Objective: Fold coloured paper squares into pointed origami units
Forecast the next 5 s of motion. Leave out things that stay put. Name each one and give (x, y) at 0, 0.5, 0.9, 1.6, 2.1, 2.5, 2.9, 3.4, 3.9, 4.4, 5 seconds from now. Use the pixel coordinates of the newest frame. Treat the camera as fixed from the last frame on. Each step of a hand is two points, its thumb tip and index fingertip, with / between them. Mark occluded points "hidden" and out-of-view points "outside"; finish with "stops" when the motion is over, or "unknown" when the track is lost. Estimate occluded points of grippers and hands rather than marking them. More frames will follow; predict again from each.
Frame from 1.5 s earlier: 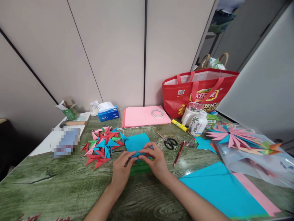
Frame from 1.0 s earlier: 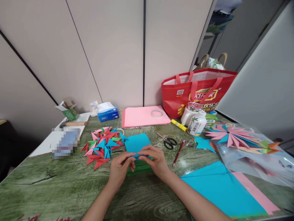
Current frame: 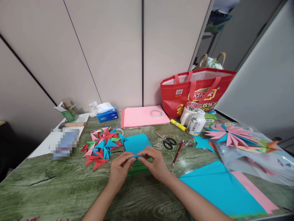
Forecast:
folded blue paper unit: (136, 157) (136, 158) (137, 160) (134, 166) (134, 165) (135, 168) (135, 160) (134, 157) (132, 154) (132, 155) (131, 159)
left hand: (135, 159)/(137, 160) (135, 159)/(136, 160) (136, 160)/(137, 162) (134, 158)/(132, 163) (134, 157)/(132, 162) (136, 159)/(134, 166) (133, 155)/(132, 157) (134, 156)/(133, 156) (133, 155)/(132, 155) (135, 156)/(135, 154) (133, 158)/(132, 155)
right hand: (138, 158)/(137, 158) (137, 159)/(139, 157) (138, 160)/(139, 160) (137, 158)/(140, 162) (138, 157)/(141, 161) (134, 166)/(141, 166) (134, 163)/(138, 161) (138, 157)/(139, 151) (137, 157)/(137, 152) (137, 157)/(136, 154) (137, 160)/(138, 159)

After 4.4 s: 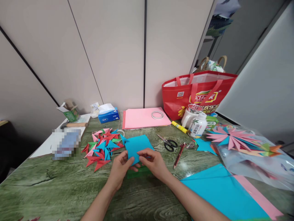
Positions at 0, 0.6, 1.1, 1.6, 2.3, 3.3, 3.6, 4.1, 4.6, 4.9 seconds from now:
folded blue paper unit: (133, 156) (133, 160) (134, 162) (136, 160) (135, 155) (137, 159) (137, 160) stops
left hand: (136, 158)/(137, 156) (135, 160)/(134, 156) (136, 163)/(136, 160) (138, 159)/(138, 157) (136, 157)/(133, 153) (137, 156)/(137, 163) (138, 157)/(138, 166) (139, 158)/(138, 166) stops
right hand: (139, 158)/(138, 155) (138, 161)/(139, 161) (139, 159)/(143, 166) (137, 159)/(141, 165) (138, 159)/(140, 162) (139, 158)/(146, 161) (139, 158)/(144, 161) (139, 157)/(143, 158) (139, 158)/(142, 158) (139, 160)/(140, 160)

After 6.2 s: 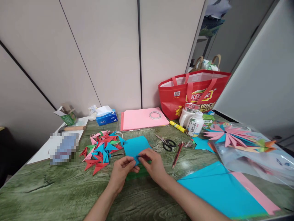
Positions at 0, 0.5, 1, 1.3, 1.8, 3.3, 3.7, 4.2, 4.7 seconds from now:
folded blue paper unit: (137, 160) (138, 156) (140, 154) (140, 156) (138, 159) (140, 159) (138, 158) (136, 159) (136, 162)
right hand: (140, 158)/(138, 158) (137, 160)/(139, 160) (139, 158)/(141, 152) (138, 159)/(139, 154) (137, 161)/(137, 157) (137, 163)/(138, 157) (138, 163)/(137, 157) (138, 161)/(138, 159) (137, 163)/(137, 163)

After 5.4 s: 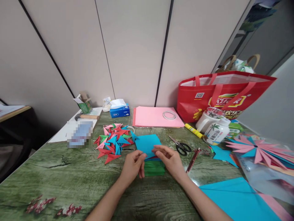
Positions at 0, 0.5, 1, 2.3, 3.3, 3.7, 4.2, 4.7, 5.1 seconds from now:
blue paper square: (148, 145) (149, 148) (150, 148) (147, 153) (138, 143) (135, 142) (137, 144) (136, 145) (141, 150)
black-handled scissors: (180, 146) (180, 146) (180, 146) (180, 146) (180, 143) (169, 141) (169, 139) (160, 165) (164, 164)
left hand: (147, 154)/(145, 160) (132, 142)/(130, 136) (142, 150)/(141, 149) (141, 150)/(141, 149) (135, 146)/(134, 145) (132, 145)/(131, 146) (132, 147)/(131, 148) (130, 149)/(130, 154) (135, 153)/(132, 162)
right hand: (156, 153)/(154, 149) (150, 162)/(147, 155) (160, 150)/(159, 154) (161, 147)/(159, 146) (184, 147)/(180, 144) (170, 144)/(168, 136) (174, 143)/(168, 134) (153, 166)/(151, 158) (156, 167)/(155, 159)

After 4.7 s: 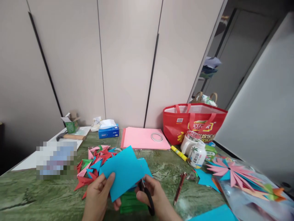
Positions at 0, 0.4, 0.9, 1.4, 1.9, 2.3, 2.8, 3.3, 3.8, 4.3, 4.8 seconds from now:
blue paper square: (123, 171) (129, 177) (128, 176) (127, 176) (128, 178) (128, 178) (128, 178) (128, 178) (129, 179) (130, 181) (130, 181)
left hand: (117, 175)/(117, 182) (122, 180)/(118, 192) (124, 179)/(121, 187) (122, 180)/(116, 193) (122, 179)/(117, 192) (121, 179)/(116, 192) (121, 178)/(117, 191) (122, 178)/(119, 189) (122, 179)/(119, 190) (123, 180)/(120, 188) (124, 179)/(121, 187)
right hand: (139, 196)/(138, 187) (142, 196)/(142, 188) (140, 195)/(141, 189) (139, 197)/(141, 191) (139, 196)/(140, 191) (139, 195)/(140, 192) (138, 195)/(141, 195) (137, 198)/(142, 194) (137, 201)/(142, 192) (138, 202)/(143, 192) (139, 196)/(145, 193)

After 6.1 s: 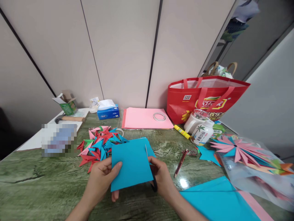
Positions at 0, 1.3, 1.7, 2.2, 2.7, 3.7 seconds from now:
blue paper square: (131, 165) (134, 165) (128, 157) (128, 155) (130, 157) (134, 159)
black-handled scissors: (152, 171) (153, 171) (163, 150) (163, 150) (166, 150) (166, 150)
left hand: (124, 164)/(125, 162) (127, 165)/(126, 168) (122, 158)/(122, 160) (121, 157)/(120, 162) (124, 158)/(123, 164) (130, 164)/(131, 157)
right hand: (139, 174)/(147, 170) (143, 169)/(147, 168) (156, 154)/(158, 145) (161, 148)/(159, 147) (163, 145)/(159, 151) (141, 168)/(142, 156)

